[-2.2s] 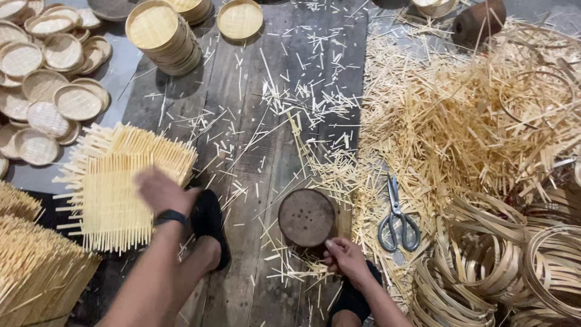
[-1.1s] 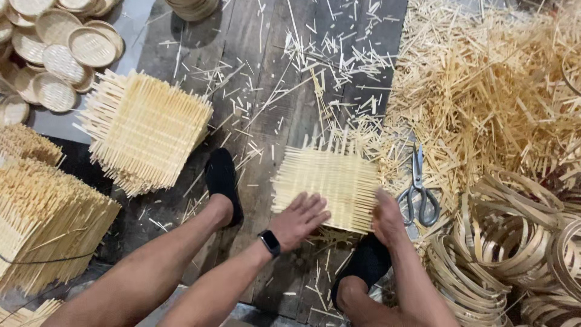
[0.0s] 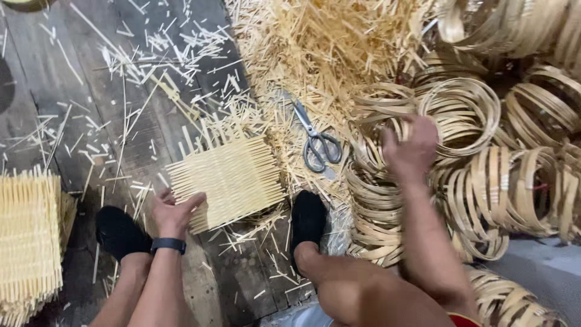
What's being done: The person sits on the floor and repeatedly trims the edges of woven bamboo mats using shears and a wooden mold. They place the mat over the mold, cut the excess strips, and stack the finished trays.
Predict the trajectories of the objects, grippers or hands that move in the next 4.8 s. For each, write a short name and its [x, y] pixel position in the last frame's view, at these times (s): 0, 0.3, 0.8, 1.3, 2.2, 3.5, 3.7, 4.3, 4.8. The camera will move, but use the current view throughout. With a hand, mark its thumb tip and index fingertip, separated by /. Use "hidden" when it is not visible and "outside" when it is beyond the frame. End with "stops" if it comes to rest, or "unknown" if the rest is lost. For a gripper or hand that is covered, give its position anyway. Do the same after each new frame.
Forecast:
woven bamboo mat: [227, 182] [229, 193] stops
thin bamboo ring: hidden [464, 124] [522, 111] [572, 105] [272, 267] [231, 223] [230, 217] [233, 191] [235, 191]
left hand: [201, 195]/[169, 188] [181, 193]/[135, 194] [161, 193]/[120, 195] [168, 197]/[134, 193] [224, 212]/[240, 231] [173, 188]/[175, 202] [173, 185]/[175, 203] [204, 202]/[198, 199] [208, 202]/[202, 198]
right hand: [385, 130]/[404, 119] [446, 145]/[448, 147] [570, 120]/[568, 112] [560, 126]/[552, 125] [257, 228]/[250, 223] [247, 159]/[260, 181] [250, 167]/[260, 179] [259, 179]/[260, 168] [258, 176]/[260, 169]

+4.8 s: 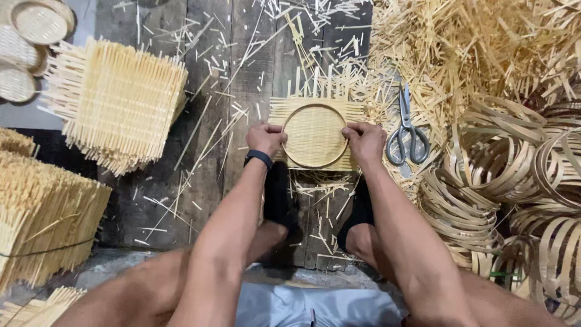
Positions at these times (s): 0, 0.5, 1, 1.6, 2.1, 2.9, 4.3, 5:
metal shears: [406, 129] [406, 129] [406, 129] [406, 129] [406, 129] [396, 145] [364, 150] [370, 155]
round wooden mold: hidden hidden hidden hidden hidden [314, 139] [331, 147] [325, 149]
left hand: [285, 136]/[281, 130] [286, 124]/[283, 124] [302, 109]/[298, 102] [310, 104]/[312, 105] [310, 112]/[306, 107] [333, 157]/[310, 120] [336, 167]/[329, 123] [340, 163]/[312, 128]
right hand: [346, 130]/[350, 124] [344, 134]/[347, 130] [299, 167]/[311, 128] [315, 112]/[316, 103] [361, 77]/[349, 82] [390, 168]/[403, 161] [369, 163]/[386, 154] [379, 163]/[391, 158]

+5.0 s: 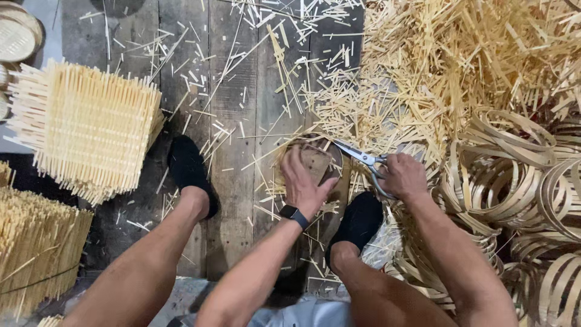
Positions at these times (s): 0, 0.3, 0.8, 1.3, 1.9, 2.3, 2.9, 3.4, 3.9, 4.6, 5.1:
metal shears: [369, 161] [365, 157] [374, 164] [361, 159] [361, 159] [364, 159] [361, 158] [405, 140] [403, 146] stops
round wooden mold: [313, 165] [318, 167] [316, 166] [314, 164] [312, 165] [311, 163] [314, 168] [313, 171] [319, 176] [324, 171] [315, 160]
left hand: [331, 179]/[297, 143] [320, 183]/[314, 143] [315, 185]/[322, 148] [330, 187]/[325, 149] [326, 189]/[321, 145] [325, 185]/[323, 147] [311, 195]/[338, 173] [304, 144]/[298, 140] [316, 142]/[313, 139] [296, 166]/[295, 164] [296, 176]/[298, 180]
right hand: [379, 171]/[393, 163] [374, 167]/[390, 163] [378, 179]/[400, 162] [370, 173]/[388, 162] [372, 168]/[383, 157] [371, 166]/[385, 162] [370, 170]/[387, 165] [388, 167]/[419, 154] [344, 166]/[347, 166] [354, 174]/[352, 174] [341, 174]/[335, 182]

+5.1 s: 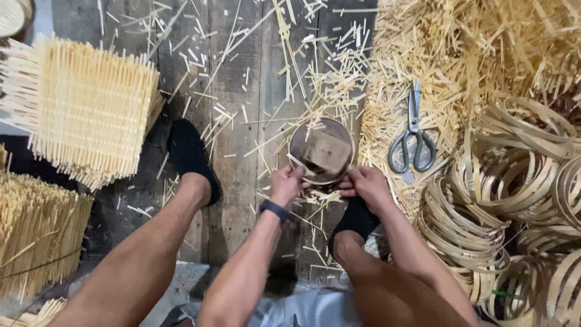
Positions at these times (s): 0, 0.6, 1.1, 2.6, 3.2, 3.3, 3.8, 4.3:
round wooden mold: [322, 151] [340, 173] [365, 172] [314, 146] hidden hidden hidden hidden
woven bamboo mat: hidden [318, 161] [253, 56] hidden hidden hidden hidden hidden
woven bamboo mat: [86, 107] [86, 107] [86, 107] [86, 98] [296, 137] [309, 153] [307, 149] [308, 142]
thin bamboo ring: hidden [318, 161] [253, 56] hidden hidden hidden hidden hidden
left hand: [302, 167]/[304, 171] [299, 138]/[307, 138] [228, 99]/[232, 102] [143, 132]/[103, 113] [286, 180]/[292, 178] [298, 202]/[315, 186] [271, 153]/[264, 144] [242, 126]/[227, 113]
right hand: [348, 166]/[342, 174] [351, 176]/[342, 172] [389, 179]/[371, 170] [351, 173]/[343, 176] [378, 156]/[351, 159] [345, 159]/[346, 156] [338, 160]/[339, 151] outside

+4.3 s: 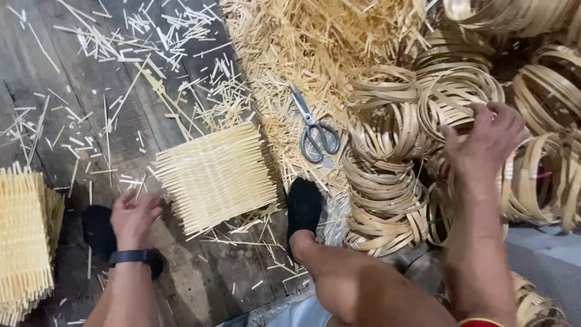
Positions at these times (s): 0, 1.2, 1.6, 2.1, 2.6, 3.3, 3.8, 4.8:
thin bamboo ring: hidden [233, 224] [216, 184] [218, 181] [220, 180] [220, 188] [218, 182] hidden
left hand: [152, 193]/[136, 189] [166, 188]/[181, 198] [179, 187]/[176, 182] [183, 190]/[181, 186] [190, 189]/[182, 184] [195, 165]/[191, 157] [202, 156]/[205, 153] [229, 219]/[233, 209]
right hand: [447, 134]/[473, 115] [240, 155]/[250, 173] [246, 166]/[249, 160] [247, 167]/[249, 160] [245, 169]/[247, 160] [224, 224]/[213, 181] [216, 201]/[210, 176] [318, 155]/[323, 145]

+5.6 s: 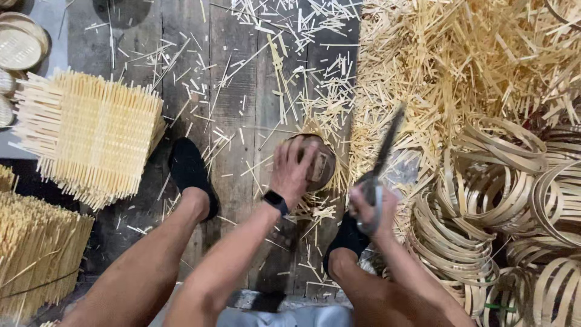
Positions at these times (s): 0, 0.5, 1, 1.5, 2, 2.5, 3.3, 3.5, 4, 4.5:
metal shears: [375, 177] [366, 180] [358, 165] [359, 166] [361, 163] [353, 163] [343, 160] [351, 161] [345, 162] [399, 159]
round wooden mold: [310, 163] [310, 165] [316, 169] [312, 170] [310, 169] [309, 171] [304, 171] [302, 168] [309, 176] [303, 176]
left hand: [305, 182]/[314, 145] [323, 184]/[297, 145] [316, 194]/[315, 148] [326, 187]/[304, 146] [319, 190]/[311, 147] [307, 196]/[326, 158] [308, 197]/[321, 162] [320, 183]/[295, 144] [316, 192]/[313, 151] [295, 148]/[291, 146]
right hand: [349, 190]/[352, 196] [364, 192]/[382, 181] [370, 181]/[384, 175] [371, 177]/[381, 169] [365, 174]/[385, 166] [367, 175]/[377, 164] [350, 175]/[370, 163] [355, 176]/[378, 164] [356, 178]/[372, 162] [379, 175]/[409, 172]

